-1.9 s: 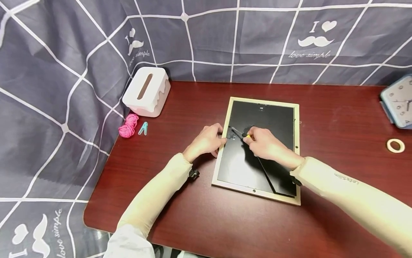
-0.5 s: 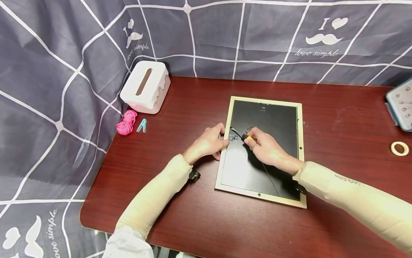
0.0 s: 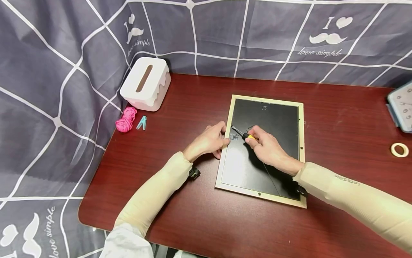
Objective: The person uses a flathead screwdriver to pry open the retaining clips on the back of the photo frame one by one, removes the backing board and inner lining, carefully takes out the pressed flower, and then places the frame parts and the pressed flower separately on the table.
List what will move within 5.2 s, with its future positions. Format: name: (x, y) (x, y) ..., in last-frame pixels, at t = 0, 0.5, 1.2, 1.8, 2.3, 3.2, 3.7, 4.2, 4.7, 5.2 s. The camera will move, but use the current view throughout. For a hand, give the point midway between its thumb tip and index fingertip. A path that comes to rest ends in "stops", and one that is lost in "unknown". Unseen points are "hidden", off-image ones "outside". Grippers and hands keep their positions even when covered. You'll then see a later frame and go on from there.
yellow-handled flathead screwdriver: (249, 137) (249, 137) (249, 137) (249, 137) (256, 139) (271, 142) (276, 143) (277, 143) (264, 146) (250, 154)
light wooden photo frame: (265, 148) (265, 148) (265, 148) (265, 148) (265, 148) (266, 149) (265, 152) (265, 160) (274, 164) (277, 155)
black backing board with stand: (265, 148) (265, 148) (265, 148) (265, 148) (265, 148) (266, 149) (265, 151) (265, 159) (274, 163) (278, 155)
left hand: (230, 139) (230, 139) (230, 139) (230, 139) (230, 140) (243, 101) (248, 104) (233, 115) (222, 137) (225, 149)

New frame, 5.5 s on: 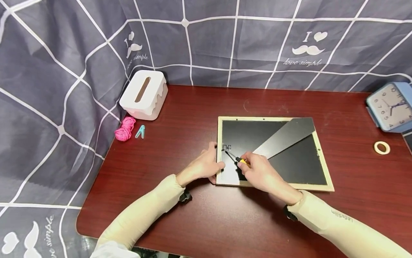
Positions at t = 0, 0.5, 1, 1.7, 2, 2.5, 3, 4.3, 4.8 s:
yellow-handled flathead screwdriver: (241, 161) (239, 161) (237, 163) (231, 162) (228, 163) (234, 160) (265, 163) hidden hidden
light wooden photo frame: (271, 151) (268, 147) (268, 147) (268, 147) (268, 147) (268, 147) (269, 146) (251, 161) (248, 160)
black backing board with stand: (271, 150) (268, 146) (268, 146) (268, 146) (268, 146) (268, 146) (270, 146) (251, 160) (248, 160)
left hand: (222, 153) (223, 154) (224, 155) (224, 156) (223, 155) (222, 147) (229, 119) (201, 155) (197, 164)
right hand: (241, 164) (240, 164) (238, 165) (238, 173) (234, 170) (239, 167) (264, 164) unknown

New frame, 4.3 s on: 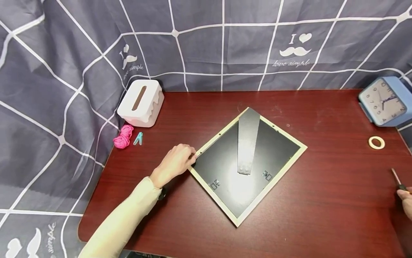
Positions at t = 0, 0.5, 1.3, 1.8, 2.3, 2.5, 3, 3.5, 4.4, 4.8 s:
left hand: (197, 158) (193, 167) (196, 174) (202, 177) (207, 178) (208, 178) (193, 148) (190, 127) stops

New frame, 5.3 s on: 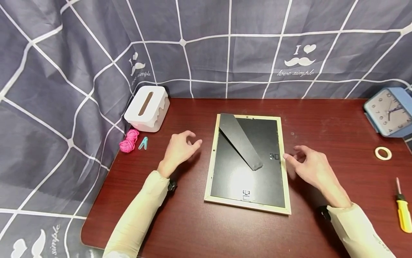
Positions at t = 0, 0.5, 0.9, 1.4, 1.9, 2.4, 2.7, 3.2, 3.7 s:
black backing board with stand: (248, 161) (248, 161) (248, 161) (248, 160) (250, 158) (260, 161) stops
left hand: (201, 139) (217, 152) stops
right hand: (290, 152) (276, 160) (262, 172) (262, 170) (263, 168) (275, 171) (277, 170) (302, 187) (296, 197)

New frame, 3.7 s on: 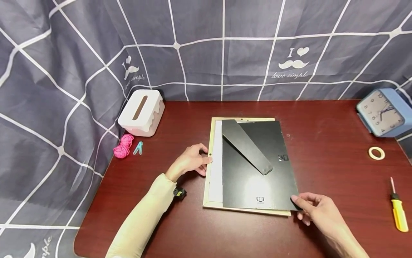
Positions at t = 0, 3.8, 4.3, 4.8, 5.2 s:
black backing board with stand: (256, 163) (326, 137) stops
right hand: (293, 199) (382, 168) (315, 158) (263, 157) (261, 160)

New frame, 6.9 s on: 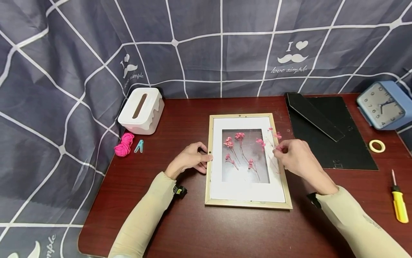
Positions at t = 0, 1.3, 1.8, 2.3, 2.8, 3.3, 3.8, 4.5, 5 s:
branched pink pressed flower sprig: (272, 147) hidden hidden (368, 188) stops
slender pink pressed flower sprig: (245, 156) (245, 156) (245, 156) (245, 156) (245, 156) (245, 156) (246, 155) (247, 153) (253, 148)

